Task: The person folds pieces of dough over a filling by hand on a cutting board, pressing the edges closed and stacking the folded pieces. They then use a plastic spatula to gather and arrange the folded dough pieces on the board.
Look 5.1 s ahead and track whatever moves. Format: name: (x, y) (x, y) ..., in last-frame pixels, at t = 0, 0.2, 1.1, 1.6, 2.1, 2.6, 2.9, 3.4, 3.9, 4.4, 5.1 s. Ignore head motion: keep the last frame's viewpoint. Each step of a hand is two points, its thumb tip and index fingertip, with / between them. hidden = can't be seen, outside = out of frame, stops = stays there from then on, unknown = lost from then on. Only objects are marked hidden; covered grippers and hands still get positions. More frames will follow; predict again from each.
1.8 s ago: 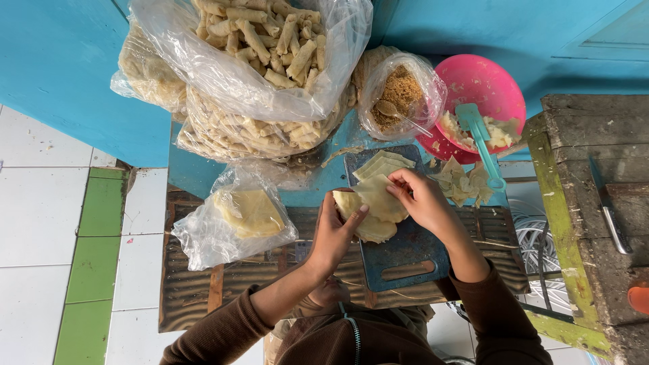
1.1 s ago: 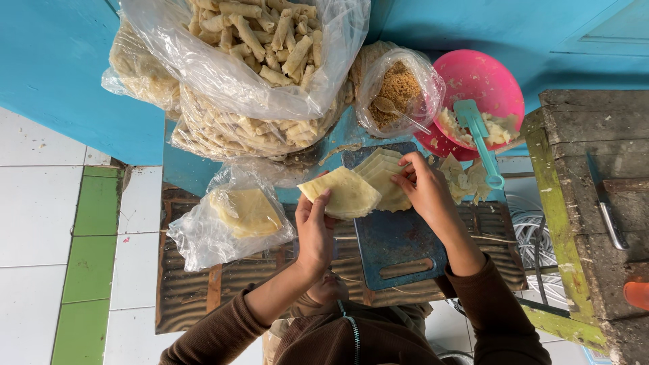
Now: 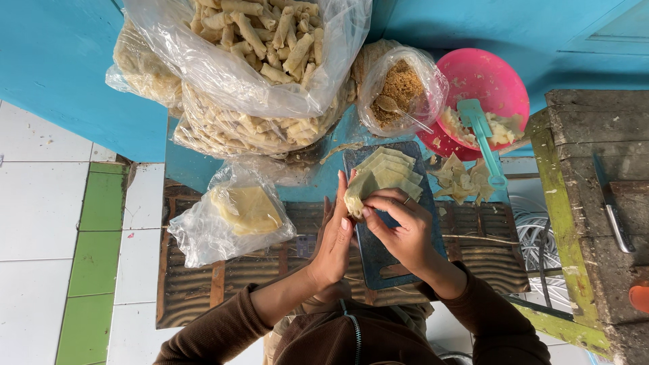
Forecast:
stack of pale dough wrappers: (358, 194) (357, 194) (339, 190) (350, 187) (350, 194) (348, 191) (333, 183) (332, 180) (359, 189) (357, 199) (359, 190)
thin dough wrapper: hidden hidden (364, 192) (427, 187) (373, 192) (382, 194) (387, 191) (388, 191) (393, 187) hidden hidden
left hand: (345, 219)/(339, 171) (360, 216)/(342, 173) (321, 190)/(336, 167) (317, 184)/(338, 166) (325, 189)/(345, 167) (318, 184)/(339, 168) (302, 184)/(318, 162) (298, 185)/(315, 160) (323, 203)/(347, 170) (359, 204)/(350, 174) (368, 206)/(355, 172)
right hand: (364, 208)/(368, 201) (366, 209)/(367, 202) (389, 188)/(385, 187) (461, 175)/(456, 170) (384, 204)/(389, 182) (402, 190)/(401, 186) (405, 188)/(409, 185) (407, 191)/(415, 183) (357, 213)/(362, 202) (380, 198)/(375, 193) (374, 206)/(380, 189)

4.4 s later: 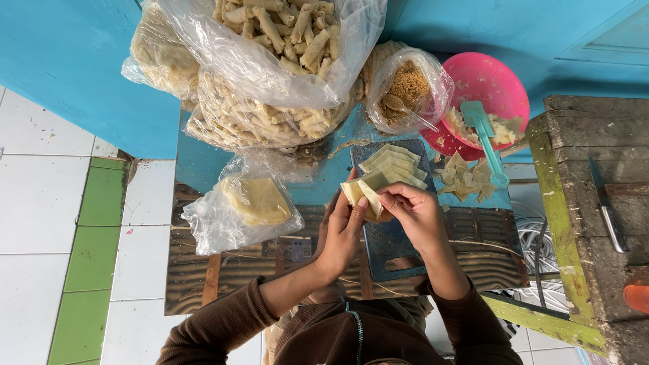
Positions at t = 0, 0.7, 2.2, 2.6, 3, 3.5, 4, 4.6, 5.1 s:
stack of pale dough wrappers: (360, 197) (363, 188) (365, 195) (362, 197) (351, 184) (361, 193) (363, 206) (352, 227) (350, 251)
thin dough wrapper: hidden hidden (370, 185) (371, 183) (389, 186) (405, 188) (387, 208) (389, 203) (388, 199)
left hand: (363, 201)/(354, 173) (372, 203)/(359, 170) (369, 194)/(356, 156) (354, 184)/(353, 157) (336, 176)/(341, 163) (338, 184)/(343, 169) (347, 198)/(348, 187) (349, 190)/(352, 183) (367, 220)/(371, 205)
right hand: (383, 196)/(378, 191) (378, 203)/(384, 187) (368, 203)/(372, 183) (390, 186)/(388, 183) (417, 181)/(413, 173) (411, 205)/(417, 185) (394, 202)/(398, 191) (398, 193)/(408, 182) (382, 217)/(380, 208)

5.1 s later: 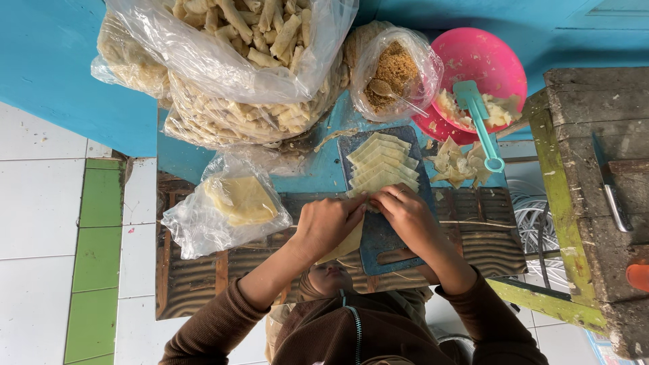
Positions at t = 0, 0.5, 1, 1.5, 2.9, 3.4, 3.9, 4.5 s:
stack of pale dough wrappers: (346, 241) (346, 242) (347, 243) (346, 241) (359, 180) (360, 189) (348, 186) (345, 174)
thin dough wrapper: hidden hidden hidden hidden hidden (374, 184) (387, 186) (457, 160)
left hand: (362, 210)/(366, 194) (363, 212)/(366, 194) (364, 213)/(365, 195) (364, 211)/(364, 197) (360, 200)/(351, 182) (355, 197)/(346, 182) (329, 183)/(331, 168) (318, 175)/(317, 163)
right hand: (377, 206)/(375, 197) (374, 202)/(376, 195) (383, 205)/(379, 185) (393, 202)/(376, 176) (371, 195)/(371, 188) (384, 189)/(379, 183) (406, 178)/(407, 170) (458, 161)/(462, 151)

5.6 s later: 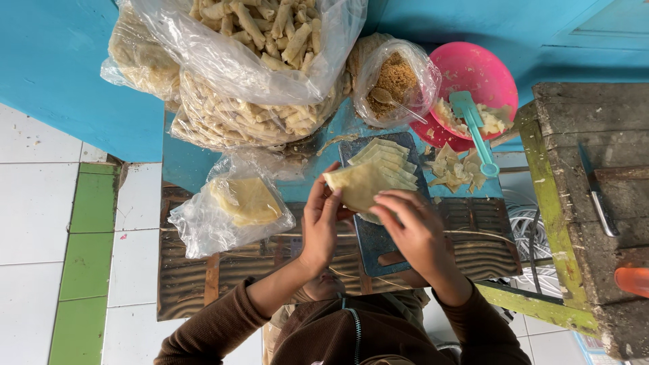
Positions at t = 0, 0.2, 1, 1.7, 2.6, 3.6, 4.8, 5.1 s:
stack of pale dough wrappers: (357, 187) (363, 186) (362, 203) (370, 218) (313, 222) (352, 223) (362, 227) (345, 245)
thin dough wrapper: hidden hidden (389, 195) (388, 211) (374, 208) (384, 205) stops
left hand: (336, 189)/(334, 163) (345, 198)/(342, 168) (349, 206)/(355, 181) (355, 215)/(364, 192) (305, 243)/(287, 218) (363, 243)/(346, 210) (353, 249)/(352, 214) (337, 239)/(338, 210)
right hand: (378, 209)/(384, 196) (368, 211)/(372, 200) (415, 188)/(404, 184) (403, 214)/(405, 189) (382, 202)/(393, 193) (368, 235)/(364, 227) (359, 244)/(374, 218) (378, 229)/(375, 220)

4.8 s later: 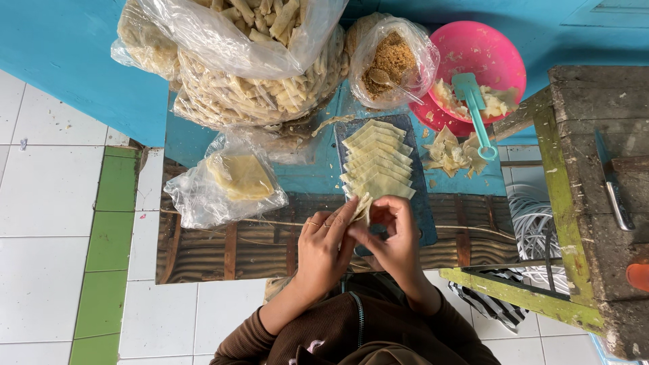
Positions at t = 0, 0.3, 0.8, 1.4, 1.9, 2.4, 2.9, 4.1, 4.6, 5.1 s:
stack of pale dough wrappers: (360, 211) (344, 228) (327, 205) (348, 221) (332, 213) (347, 214) (348, 202) (352, 202) (362, 199) (358, 201)
thin dough wrapper: hidden (362, 229) (418, 206) (367, 224) (381, 203) hidden hidden hidden hidden hidden
left hand: (350, 232)/(349, 197) (336, 222)/(339, 195) (318, 209)/(312, 188) (337, 223)/(331, 200) (326, 219)/(311, 198) (344, 225)/(329, 193) (330, 215)/(332, 200) (330, 217)/(328, 201) (351, 226)/(333, 192) (351, 227)/(331, 193)
right hand: (357, 228)/(373, 203) (380, 215)/(377, 207) (436, 203)/(436, 194) (377, 212)/(374, 205) (391, 188)/(396, 184) (367, 213)/(374, 195) (380, 223)/(383, 218) (368, 220)/(376, 211) (361, 222)/(366, 212) (366, 218)/(368, 210)

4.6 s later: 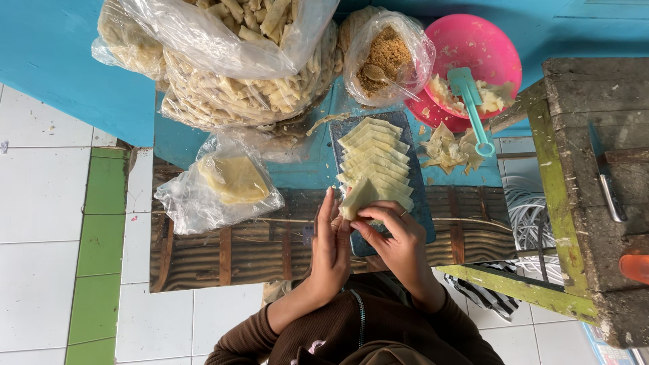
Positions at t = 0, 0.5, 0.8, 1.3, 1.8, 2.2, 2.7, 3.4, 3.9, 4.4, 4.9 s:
stack of pale dough wrappers: (358, 198) (354, 200) (355, 200) (362, 205) (359, 210) (349, 213) (356, 215) (329, 230) (324, 216) (307, 191) (307, 190)
thin dough wrapper: hidden hidden hidden hidden (369, 217) (393, 206) (375, 214) stops
left hand: (347, 225)/(328, 191) (347, 226)/(327, 192) (349, 227)/(331, 192) (357, 225)/(327, 185) (350, 221)/(319, 183) (335, 218)/(317, 186) (336, 218)/(323, 187) (305, 230)/(284, 200) (300, 221)/(283, 192) (289, 201)/(271, 174) (316, 201)/(302, 167)
right hand: (358, 221)/(362, 210) (362, 216)/(364, 208) (363, 216)/(366, 210) (367, 211)/(368, 210) (382, 206)/(373, 208) (416, 197)/(405, 189) (386, 219)/(400, 202) (385, 213)/(393, 205) (385, 211)/(400, 194) (386, 212)/(401, 193) (468, 129)/(489, 116)

